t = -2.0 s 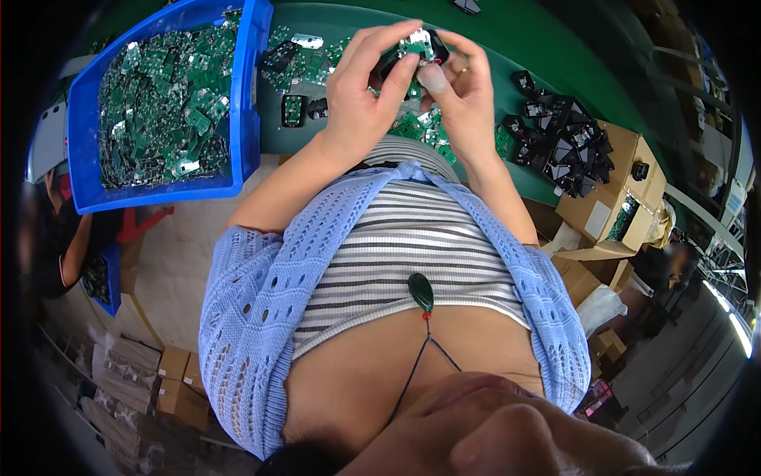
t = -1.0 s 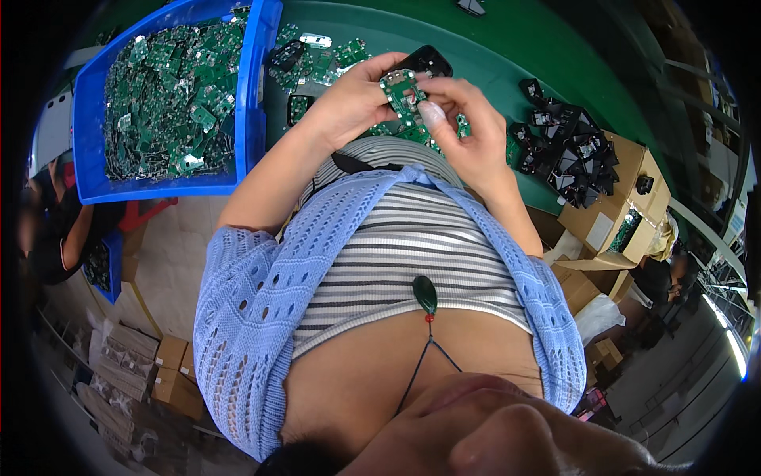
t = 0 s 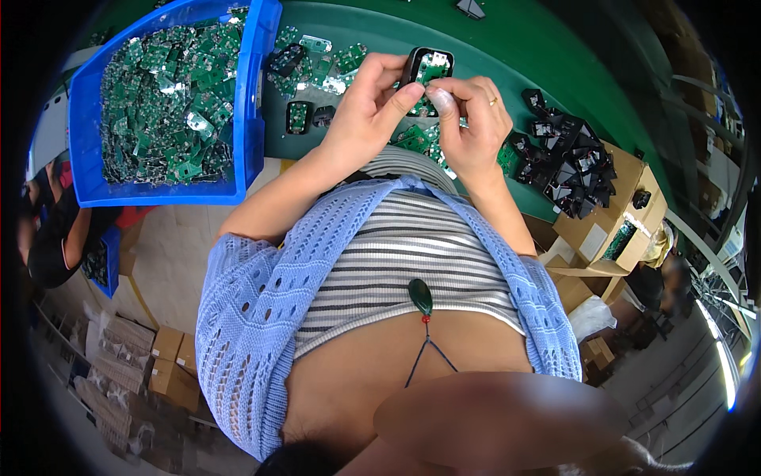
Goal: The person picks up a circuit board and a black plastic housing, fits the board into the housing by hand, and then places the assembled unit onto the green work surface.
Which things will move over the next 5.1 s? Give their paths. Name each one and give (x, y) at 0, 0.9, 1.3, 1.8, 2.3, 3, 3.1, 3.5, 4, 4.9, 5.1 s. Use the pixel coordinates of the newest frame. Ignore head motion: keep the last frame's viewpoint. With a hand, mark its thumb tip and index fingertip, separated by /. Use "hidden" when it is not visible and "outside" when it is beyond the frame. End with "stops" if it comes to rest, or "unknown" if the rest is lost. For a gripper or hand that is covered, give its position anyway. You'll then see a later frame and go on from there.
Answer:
black plastic housing: (428, 74) (426, 52) (415, 38) outside outside hidden hidden hidden hidden hidden hidden
green circuit board: (429, 76) (426, 52) (415, 38) outside outside hidden hidden hidden hidden hidden hidden
black plastic housing: hidden hidden hidden outside outside (400, 55) (406, 68) (372, 95) (380, 96) (405, 98) (425, 101)
black plastic housing: hidden hidden hidden outside outside (492, 36) stops
left hand: (420, 87)/(414, 64) (418, 52)/(412, 46) (418, 30)/(419, 28) outside outside (403, 50)/(401, 45) (409, 62)/(408, 55) (371, 90)/(375, 85) (381, 95)/(384, 92) (411, 92)/(411, 77) (423, 100)/(421, 79)
right hand: (432, 86)/(441, 87) (428, 65)/(436, 57) (459, 43)/(466, 28) (462, 36)/(460, 27) (379, 1)/outside (439, 57)/(462, 29) (420, 65)/(426, 45) (427, 99)/(428, 73) (436, 104)/(421, 88) (451, 114)/(464, 97) (446, 119)/(460, 101)

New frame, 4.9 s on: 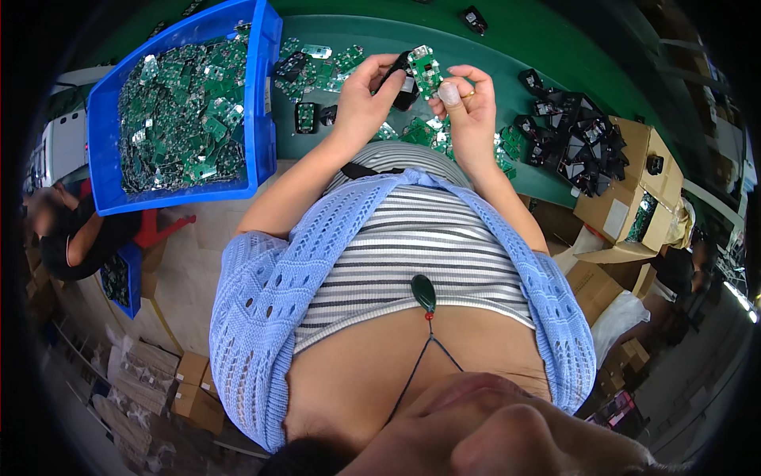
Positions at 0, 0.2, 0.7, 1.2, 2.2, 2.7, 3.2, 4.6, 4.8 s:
black plastic housing: (401, 81) (419, 79) (410, 75) (411, 73) (419, 76) (422, 74) (422, 69) (436, 80) (421, 69)
green circuit board: (424, 73) (421, 79) (422, 76) (439, 75) (439, 68) (442, 68) (429, 66) (437, 79) (421, 67)
left hand: (405, 73)/(404, 61) (415, 75)/(412, 61) (422, 73)/(427, 56) (430, 77)/(430, 67) (432, 73)/(447, 44) (430, 73)/(447, 46) (426, 69)/(432, 45) (426, 82)/(423, 57) (413, 64)/(409, 51)
right hand: (444, 84)/(454, 70) (441, 91)/(452, 74) (445, 82)/(451, 76) (444, 87)/(449, 75) (459, 102)/(455, 85) (437, 90)/(462, 55) (434, 84)/(447, 63) (444, 84)/(449, 79) (433, 74)/(436, 63)

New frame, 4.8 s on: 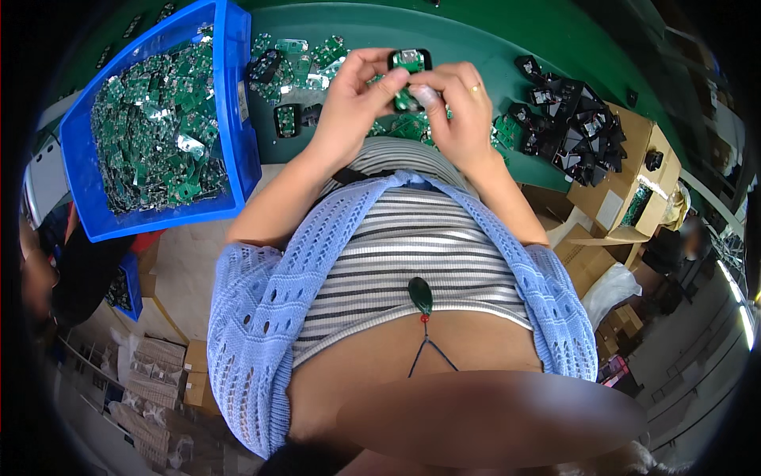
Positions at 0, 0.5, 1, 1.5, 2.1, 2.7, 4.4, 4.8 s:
black plastic housing: (409, 75) (333, 10) outside outside outside outside outside hidden
green circuit board: (409, 75) (329, 3) outside outside outside outside outside hidden
black plastic housing: hidden outside outside (386, 91) (398, 78) (421, 95) (402, 69) (408, 79)
green circuit board: hidden hidden hidden hidden (444, 82) (439, 122) (423, 85) (424, 86)
left hand: (399, 70)/(395, 51) outside outside (390, 89)/(392, 79) (397, 78)/(413, 87) (420, 94)/(420, 78) (402, 72)/(382, 54) (415, 82)/(403, 58)
right hand: (422, 81)/(426, 69) outside outside (470, 110)/(492, 101) (461, 91)/(462, 88) (455, 115)/(452, 93) (441, 115)/(459, 93) (439, 110)/(453, 86)

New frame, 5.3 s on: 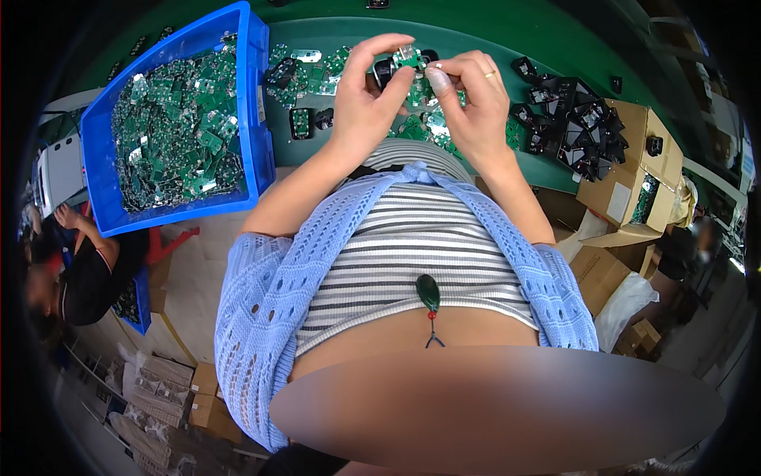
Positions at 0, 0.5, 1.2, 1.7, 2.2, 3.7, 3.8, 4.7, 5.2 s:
black plastic housing: (398, 69) (401, 75) (407, 73) (403, 70) (397, 66) (406, 66) (408, 65) (397, 57) (311, 35)
green circuit board: (411, 69) (425, 68) (432, 74) (425, 63) (423, 57) (403, 91) (401, 89) (397, 57) (311, 35)
left hand: (414, 70)/(408, 47) (421, 71)/(421, 61) (430, 79)/(429, 55) (416, 70)/(424, 39) (416, 64)/(425, 34) (410, 84)/(408, 64) (408, 83)/(403, 63) (394, 57)/(383, 52) (310, 24)/(314, 23)
right hand: (433, 75)/(440, 68) (440, 82)/(442, 72) (450, 79)/(455, 70) (445, 88)/(446, 75) (439, 88)/(443, 62) (426, 102)/(424, 80) (424, 111)/(415, 93) (402, 65)/(407, 55) (355, 5)/outside

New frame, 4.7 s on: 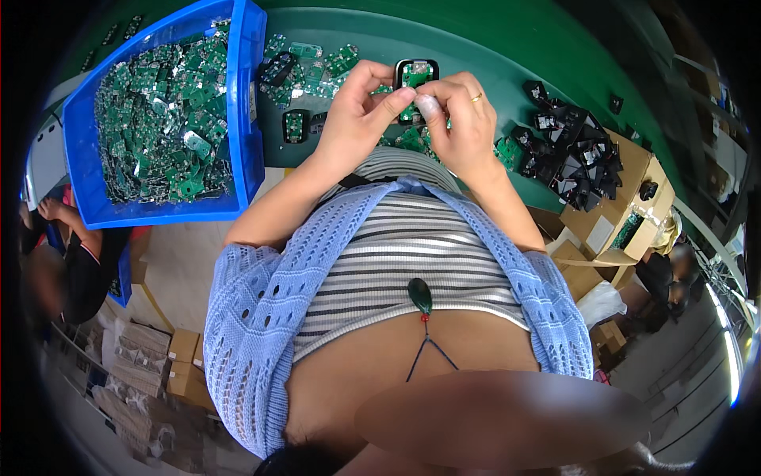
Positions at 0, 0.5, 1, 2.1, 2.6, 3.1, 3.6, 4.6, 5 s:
black plastic housing: (415, 89) (318, 30) hidden hidden hidden hidden hidden hidden hidden
green circuit board: (415, 89) (318, 30) hidden hidden hidden hidden hidden hidden hidden
black plastic housing: hidden outside (430, 25) (399, 102) (423, 117) (428, 151) (433, 146) (437, 118) (437, 119)
green circuit board: hidden hidden hidden (452, 91) (465, 104) (461, 122) (446, 145) (485, 117) (473, 112)
left hand: (412, 91)/(400, 78) (318, 19)/(321, 17) outside (394, 97)/(390, 94) (420, 103)/(412, 88) (429, 127)/(439, 115) (435, 121)/(444, 117) (433, 97)/(427, 81) (432, 99)/(425, 82)
right hand: (418, 98)/(427, 90) outside (435, 27)/(439, 32) (459, 91)/(462, 85) (462, 123)/(461, 103) (478, 120)/(487, 101) (460, 149)/(460, 124) (490, 136)/(473, 136) (485, 132)/(471, 122)

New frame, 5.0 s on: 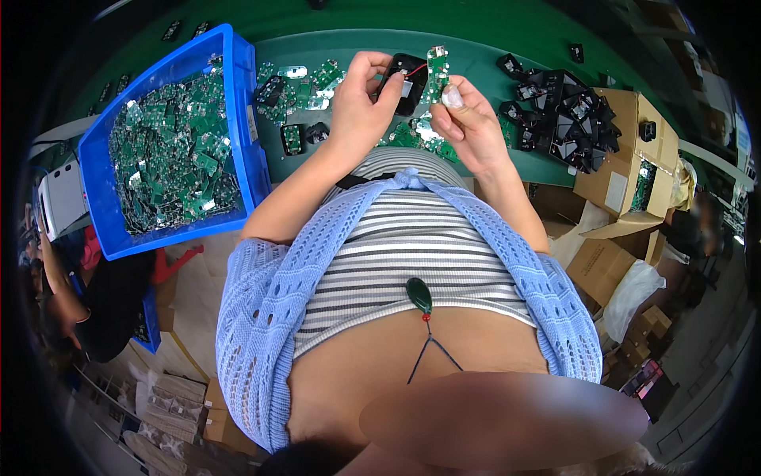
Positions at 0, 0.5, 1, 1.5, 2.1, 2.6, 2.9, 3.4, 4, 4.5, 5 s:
green circuit board: (438, 74) (423, 85) (411, 80) (420, 82) (431, 79) (427, 74) (425, 72) (425, 72) (424, 71) (417, 65) (421, 63)
left hand: (400, 75)/(391, 62) (416, 87)/(408, 67) (411, 86)/(410, 59) (414, 86)/(420, 72) (422, 86)/(423, 78) (426, 85)/(429, 77) (419, 73)/(417, 67) (414, 77)/(414, 56) (418, 74)/(417, 57) (411, 66)/(409, 51) (413, 60)/(408, 47)
right hand: (453, 89)/(438, 84) (438, 97)/(438, 90) (438, 94)/(438, 78) (441, 86)/(446, 81) (445, 96)/(453, 90) (444, 94)/(450, 85) (431, 88)/(435, 80) (441, 99)/(448, 90) (437, 103)/(443, 96) (432, 95)/(430, 82) (429, 78)/(443, 55)

